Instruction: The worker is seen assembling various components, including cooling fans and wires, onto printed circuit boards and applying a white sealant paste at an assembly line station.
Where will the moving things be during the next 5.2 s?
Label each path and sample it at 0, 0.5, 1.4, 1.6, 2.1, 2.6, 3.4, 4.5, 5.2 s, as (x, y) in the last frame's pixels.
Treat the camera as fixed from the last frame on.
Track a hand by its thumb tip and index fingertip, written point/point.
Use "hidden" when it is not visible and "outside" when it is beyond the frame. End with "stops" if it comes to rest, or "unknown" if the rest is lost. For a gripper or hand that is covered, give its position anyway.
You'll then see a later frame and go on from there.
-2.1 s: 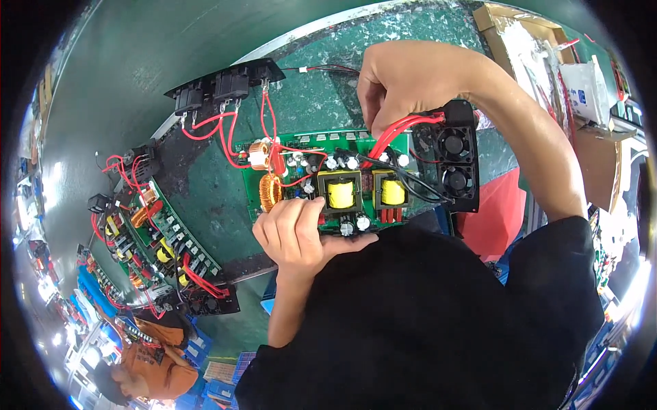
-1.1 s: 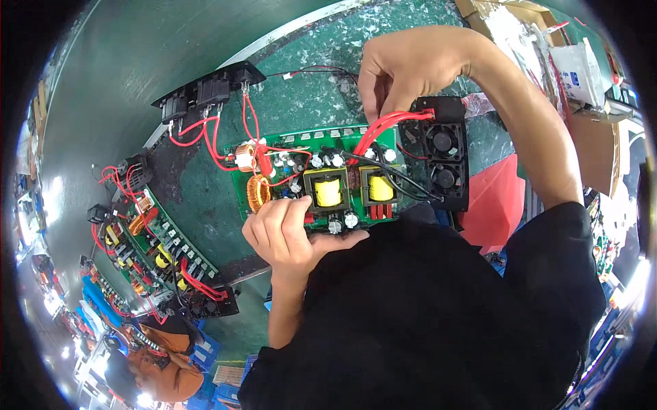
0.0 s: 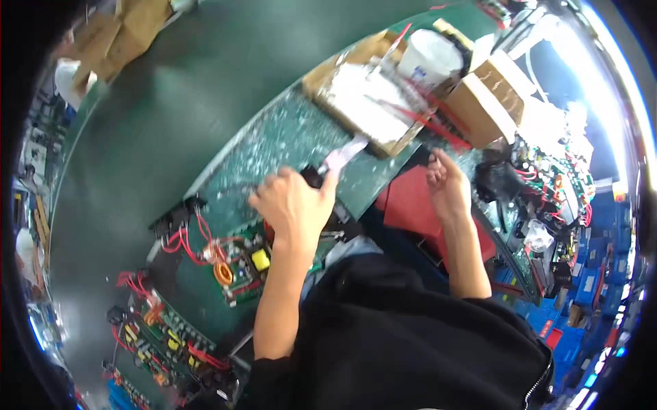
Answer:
black dual cooling fan panel: (313, 184) (316, 184) (341, 199) (350, 202) (352, 197) (354, 198) (353, 200) stops
red-handled paste brush: (426, 121) (429, 117) (349, 120) (296, 164) (285, 178) (292, 173) (292, 169) (307, 159) (316, 160)
left hand: (333, 173)/(292, 183) (322, 182)/(303, 159) (369, 231)/(339, 192) (372, 234)/(346, 201) (367, 228)/(348, 204) (368, 229)/(348, 204) (367, 230)/(348, 206) (359, 232)/(353, 210) (360, 234)/(352, 212)
right hand: (444, 148)/(439, 147) (461, 137)/(456, 140) (382, 92)/(372, 88) (310, 127)/(302, 125) (294, 143)/(289, 142) (305, 135)/(298, 136) (307, 131)/(303, 130) (330, 119)/(322, 120) (341, 119)/(333, 119)

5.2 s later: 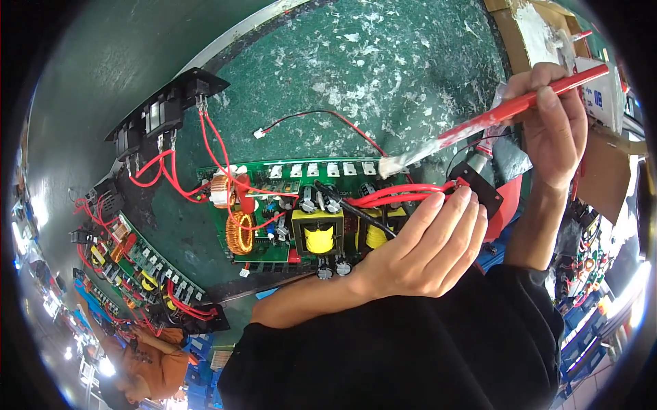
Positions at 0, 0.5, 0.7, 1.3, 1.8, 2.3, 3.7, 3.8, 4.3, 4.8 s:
black dual cooling fan panel: (477, 192) (479, 200) (477, 199) (484, 199) (484, 193) (433, 189) (388, 82) (391, 41) outside outside
red-handled paste brush: (495, 116) (510, 122) (515, 122) (486, 112) (462, 101) (599, 136) (570, 130) stops
left hand: (467, 241)/(477, 208) (468, 244)/(477, 213) (469, 241)/(478, 214) (469, 235)/(479, 216) (471, 242)/(480, 211) (463, 247)/(465, 207) (465, 171)/(402, 84) (483, 136)/(382, 27) outside outside
right hand: (552, 91)/(532, 71) (560, 97)/(540, 80) (566, 99)/(547, 80) (541, 78)/(517, 62) (519, 63)/(495, 49) (608, 164)/(607, 157) (401, 218)/(486, 29) (415, 200)/(511, 20) (358, 28)/(379, 7) (366, 33)/(388, 30)

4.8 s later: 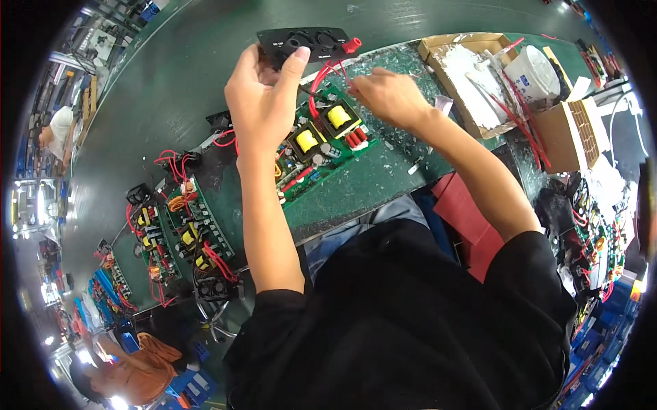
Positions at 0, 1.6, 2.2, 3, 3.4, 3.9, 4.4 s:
black dual cooling fan panel: (304, 45) (377, 85) stops
left hand: (304, 49)/(287, 46) (367, 149)/(369, 142) (383, 161)/(379, 155) (322, 119)/(317, 118) (312, 83)/(311, 87) (305, 98)/(302, 92) (307, 102)/(304, 98)
right hand: (354, 85)/(367, 84) (403, 154)/(393, 152) (398, 156)/(392, 156) (382, 128)/(384, 123) (379, 131)/(374, 123) (384, 133)/(376, 125) (385, 135)/(373, 127)

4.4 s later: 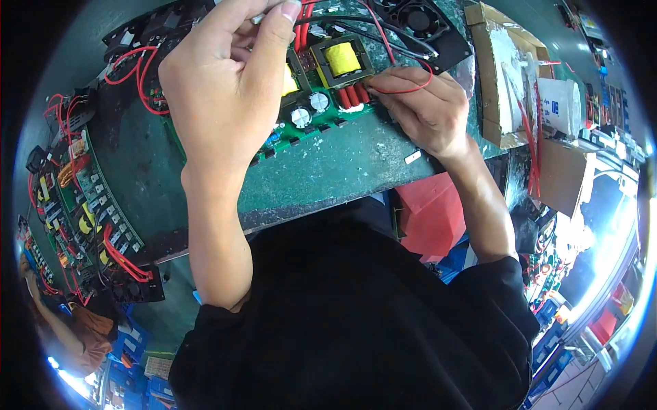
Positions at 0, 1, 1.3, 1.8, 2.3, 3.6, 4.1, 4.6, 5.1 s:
black dual cooling fan panel: (424, 26) (424, 26) (424, 26) (424, 26) (424, 26) (424, 26) (424, 26) (407, 21) outside
white sealant tube: (467, 78) (467, 78) (467, 78) (467, 78) (467, 78) (467, 78) (467, 78) (463, 67) (485, 84)
left hand: (289, 10)/(284, 2) (302, 5)/(292, 10) (294, 21)/(293, 14) (394, 167)/(363, 115) (391, 164)/(389, 153) (376, 47)/(360, 41) (391, 51)/(376, 43) (385, 73)/(393, 13) (381, 24)/outside
right hand: (385, 95)/(377, 80) (400, 102)/(379, 83) (408, 102)/(388, 82) (419, 146)/(387, 119) (412, 163)/(402, 145) (381, 91)/(379, 74) (394, 103)/(378, 86) (459, 85)/(486, 87) (473, 87)/(461, 79)

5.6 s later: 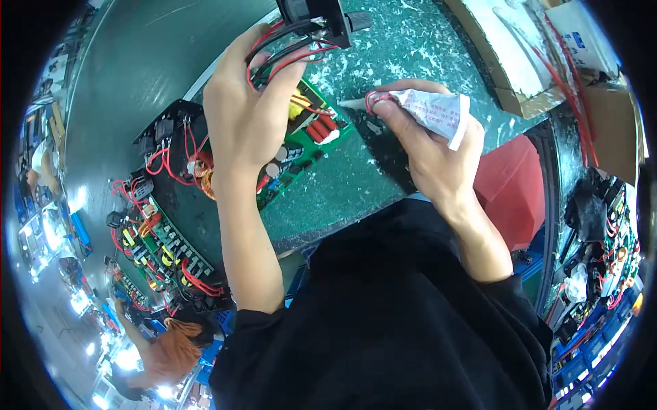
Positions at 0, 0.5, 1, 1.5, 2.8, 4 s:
green circuit board with yellow transformers: (289, 143) (289, 143) (289, 143) (289, 143) (289, 143) (254, 142)
black dual cooling fan panel: (316, 14) (339, 31) (351, 35) (356, 38) (351, 27) (351, 27)
white sealant tube: (421, 110) (420, 125) (416, 128) (415, 130) (479, 113) (476, 90)
left hand: (302, 59)/(275, 29) (288, 64)/(269, 31) (282, 65)/(262, 35) (285, 64)/(267, 33) (304, 108)/(270, 40) (271, 182)/(262, 173)
right hand: (384, 107)/(388, 91) (376, 118)/(381, 101) (373, 125)/(378, 103) (376, 126)/(380, 102) (455, 96)/(496, 76) (316, 134)/(317, 120)

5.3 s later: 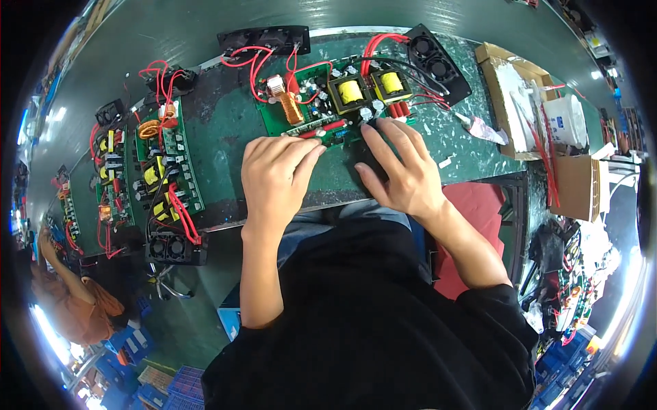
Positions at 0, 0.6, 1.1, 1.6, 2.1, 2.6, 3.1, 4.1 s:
green circuit board with yellow transformers: (337, 100) (339, 106) (345, 97) (341, 110) (35, 158) (98, 204) (79, 218) (79, 218)
black dual cooling fan panel: (437, 65) (437, 65) (437, 65) (443, 85) (128, 60) (123, 247) hidden hidden
left hand: (321, 149)/(316, 142) (338, 150)/(322, 152) (278, 127)/(252, 106) (283, 85)/(249, 71) unknown
right hand: (367, 164)/(370, 128) (361, 180)/(360, 138) (431, 85)/(450, 58) (431, 71)/(438, 61) (119, 43)/(149, 43) (121, 265)/(124, 261) outside/(423, 2) outside

